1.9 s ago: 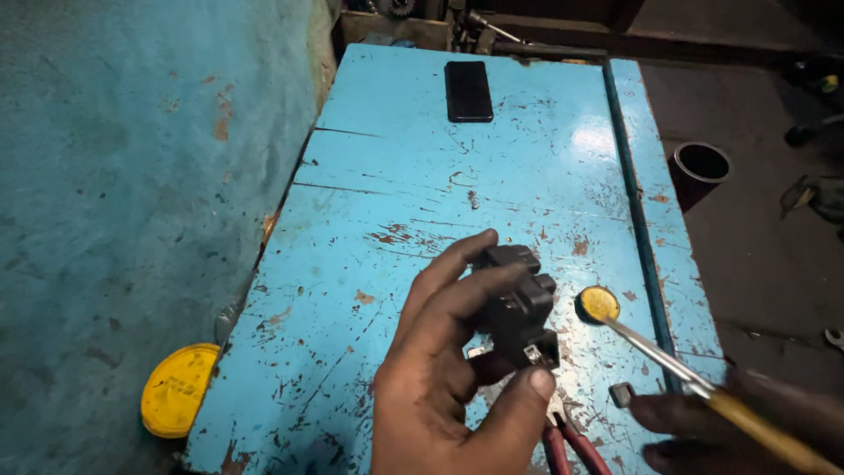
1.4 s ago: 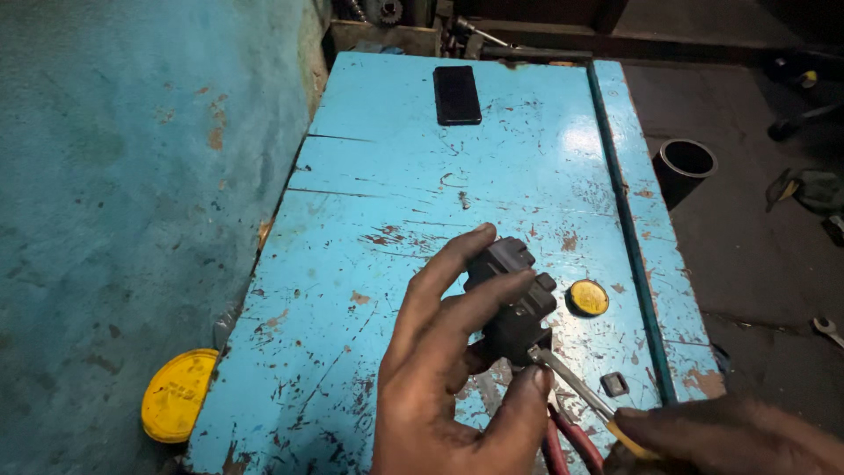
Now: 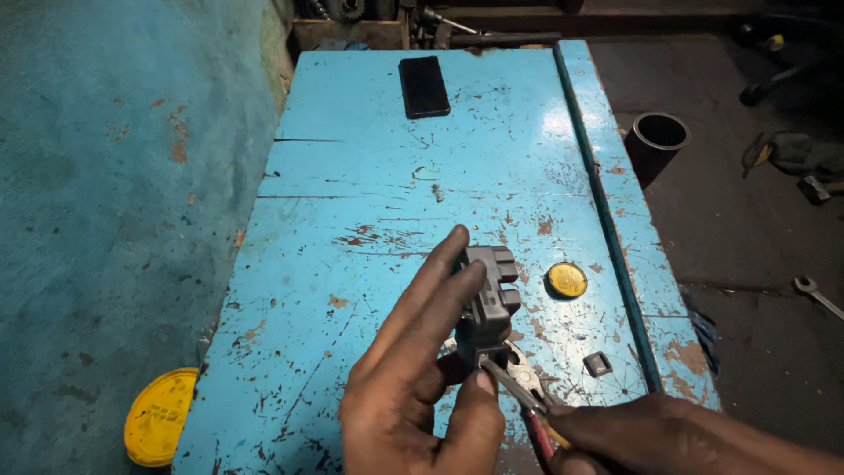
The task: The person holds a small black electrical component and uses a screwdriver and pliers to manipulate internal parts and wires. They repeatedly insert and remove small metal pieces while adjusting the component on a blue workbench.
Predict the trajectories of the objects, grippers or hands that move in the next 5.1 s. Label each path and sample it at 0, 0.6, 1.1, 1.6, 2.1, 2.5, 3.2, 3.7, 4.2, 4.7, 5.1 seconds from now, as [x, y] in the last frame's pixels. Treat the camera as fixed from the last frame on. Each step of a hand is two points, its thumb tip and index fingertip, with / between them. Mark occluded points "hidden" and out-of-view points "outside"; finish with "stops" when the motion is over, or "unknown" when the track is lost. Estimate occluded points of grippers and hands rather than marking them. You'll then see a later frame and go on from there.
black plastic electrical component: [487, 303] [494, 304] [499, 307] [506, 312] [514, 315] [510, 313] [511, 315] [511, 316] [500, 304] [255, 242] [227, 235]
green-handled screwdriver: [554, 433] [552, 431] [590, 417] [598, 428] [598, 438] [607, 433] [611, 433] [651, 433] [705, 367] [613, 311] [561, 307]
left hand: [463, 387]/[468, 270] [470, 375]/[477, 272] [498, 364]/[482, 256] [498, 371]/[490, 263] [501, 379]/[500, 269] [515, 369]/[492, 264] [534, 378]/[490, 267] [530, 377]/[486, 258] [507, 361]/[457, 238] [289, 278]/[152, 240] [271, 271]/[135, 249]
right hand: [604, 447]/[581, 441] [601, 454]/[570, 430] [617, 439]/[565, 403] [638, 448]/[596, 445] [655, 465]/[595, 415] [672, 458]/[624, 419] [684, 450]/[631, 415] [668, 406]/[675, 439] [677, 357]/[666, 355] [575, 350]/[622, 394] [560, 327]/[614, 375]

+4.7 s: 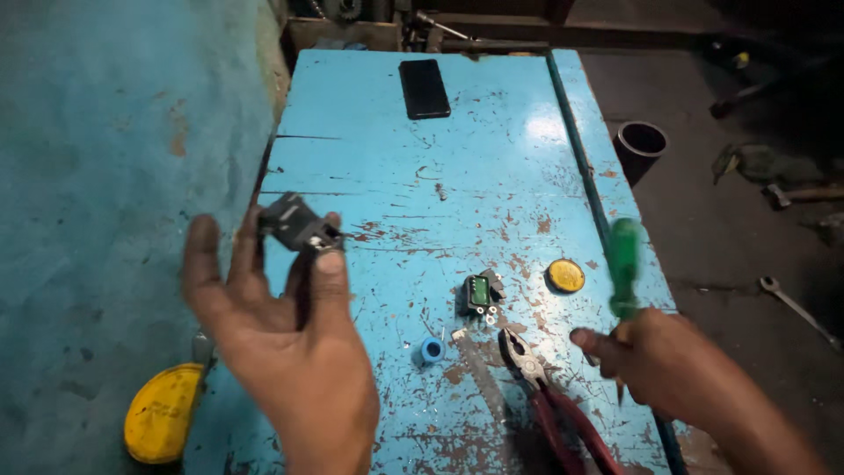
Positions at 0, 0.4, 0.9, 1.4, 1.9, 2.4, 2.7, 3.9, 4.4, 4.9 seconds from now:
black plastic electrical component: [299, 224] [275, 216] [263, 219] [298, 234] [482, 313] [545, 364] [550, 371] [538, 342] [535, 332] [533, 335]
green-handled screwdriver: [622, 293] [564, 297] [583, 293] stops
small spring with carbon brush and metal terminal: [439, 191] [439, 191] [439, 191] [487, 238] [561, 310] hidden hidden hidden [563, 427] [561, 437]
left hand: [332, 258]/[202, 220] [317, 250]/[183, 229] [293, 249]/[198, 234] [329, 266]/[288, 207] [546, 338]/[540, 314] [610, 432]/[553, 325] [607, 433]/[569, 338] [604, 411]/[581, 397] [575, 402]/[578, 389] [594, 406]/[578, 397]
right hand: [578, 337]/[621, 379] [559, 320]/[609, 364] [527, 251]/[547, 257] [461, 199]/[471, 199] [581, 350]/[580, 332] [727, 450]/[654, 405] [667, 444]/[622, 413] unknown

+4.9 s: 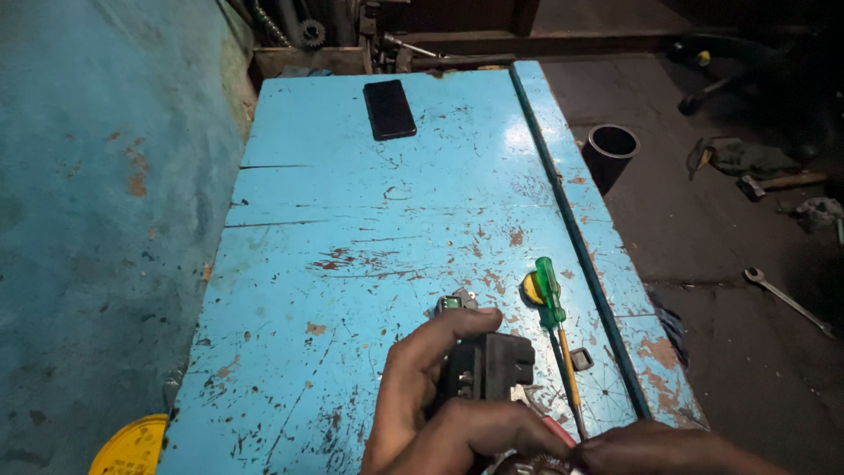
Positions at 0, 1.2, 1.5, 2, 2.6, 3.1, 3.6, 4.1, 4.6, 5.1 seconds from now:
black plastic electrical component: [489, 368] [543, 379] [587, 451] [499, 396] [515, 385] [501, 386] [499, 385] [516, 411] [514, 399] [521, 407]
left hand: [555, 442]/[538, 433] [569, 464]/[555, 410] outside outside/[535, 435] [575, 469]/[557, 430] outside/[544, 402] [569, 463]/[550, 397] outside/[561, 419] outside/[564, 424] outside/[576, 429]
right hand: outside/[588, 472] [597, 443]/[591, 425] outside [583, 417]/[569, 424] [612, 438]/[599, 442] [624, 434]/[619, 441] [631, 438]/[633, 443] [627, 421]/[617, 408] [597, 459]/[583, 413] [579, 455]/[576, 421]

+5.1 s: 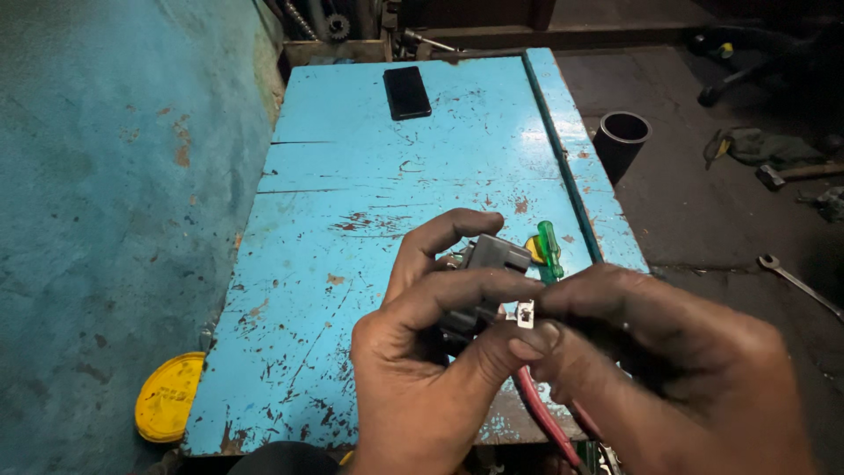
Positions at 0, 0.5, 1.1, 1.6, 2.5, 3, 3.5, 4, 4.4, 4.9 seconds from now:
black plastic electrical component: [485, 269] [500, 279] [495, 275] [484, 273] [524, 276] [533, 274] [529, 267] [523, 263] [517, 258] [511, 260]
small spring with carbon brush and metal terminal: [526, 314] [535, 331] [538, 323] [540, 317] [588, 280] [597, 269] [602, 276] [584, 299] [581, 297] [569, 301]
left hand: [551, 334]/[529, 288] [562, 348]/[544, 304] [562, 352]/[539, 295] [547, 338]/[527, 295] [565, 345]/[488, 200] [559, 351]/[496, 200] [567, 342]/[512, 222] [571, 342]/[506, 222] [559, 341]/[496, 220] [553, 335]/[501, 232]
right hand: [543, 341]/[544, 318] [575, 315]/[560, 295] [562, 330]/[560, 315] [569, 321]/[563, 290] [624, 273]/[606, 274] [643, 263]/[622, 273] [654, 270]/[622, 271] [632, 294]/[605, 284] [616, 293]/[604, 286] [599, 300]/[595, 282]

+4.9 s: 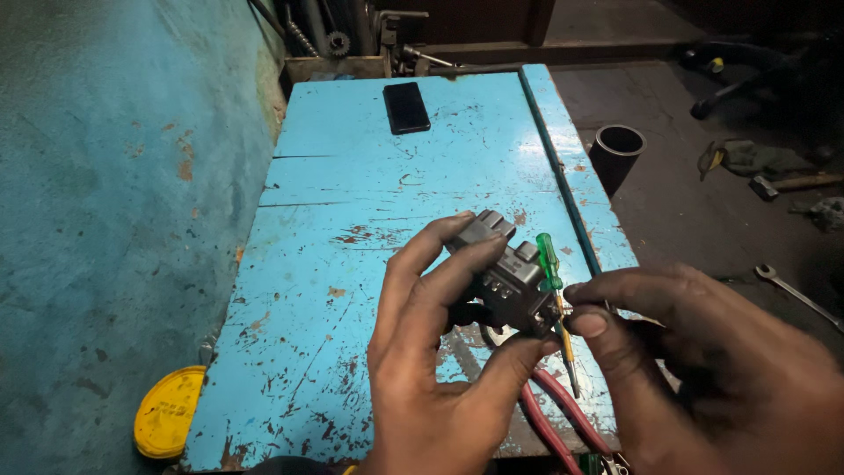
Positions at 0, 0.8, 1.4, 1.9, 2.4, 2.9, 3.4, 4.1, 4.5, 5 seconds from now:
black plastic electrical component: [506, 272] [505, 277] [490, 272] [495, 272] [483, 271] [472, 259] [475, 259] [488, 262] stops
small spring with carbon brush and metal terminal: [564, 311] [572, 320] [541, 285] [547, 290] hidden hidden hidden [582, 285] [555, 293] [553, 296]
left hand: [549, 344]/[496, 245] [562, 348]/[496, 251] [533, 317]/[467, 230] [552, 322]/[476, 238] [539, 313]/[460, 236] [511, 313]/[453, 229] [516, 315]/[453, 232] [527, 321]/[461, 234] [529, 324]/[462, 237] [530, 327]/[467, 241]
right hand: [593, 311]/[589, 293] [583, 292]/[592, 282] [560, 294]/[566, 282] [564, 299]/[567, 276] [573, 300]/[574, 287] [576, 316]/[579, 303] [583, 319]/[587, 308] [601, 282]/[602, 279] [578, 298]/[579, 284] [579, 303]/[576, 290]

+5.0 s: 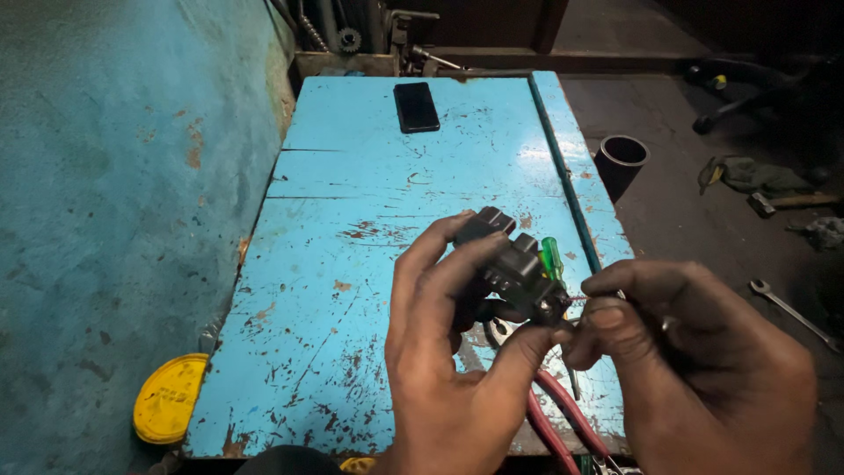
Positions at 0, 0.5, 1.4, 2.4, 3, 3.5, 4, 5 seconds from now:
black plastic electrical component: [512, 265] [509, 265] [517, 265] [561, 272] [540, 277] [540, 274] [524, 313] [513, 319]
left hand: [555, 327]/[498, 239] [560, 328]/[490, 235] [554, 332]/[513, 253] [567, 352]/[597, 292] [573, 345]/[534, 253] [566, 343]/[524, 248] [582, 349]/[503, 285] [553, 319]/[514, 297]
right hand: [601, 306]/[597, 294] [598, 308]/[597, 293] [606, 308]/[602, 289] [607, 344]/[607, 323] [600, 338]/[594, 315] [599, 333]/[601, 318] [608, 324]/[607, 313] [601, 337]/[594, 318]

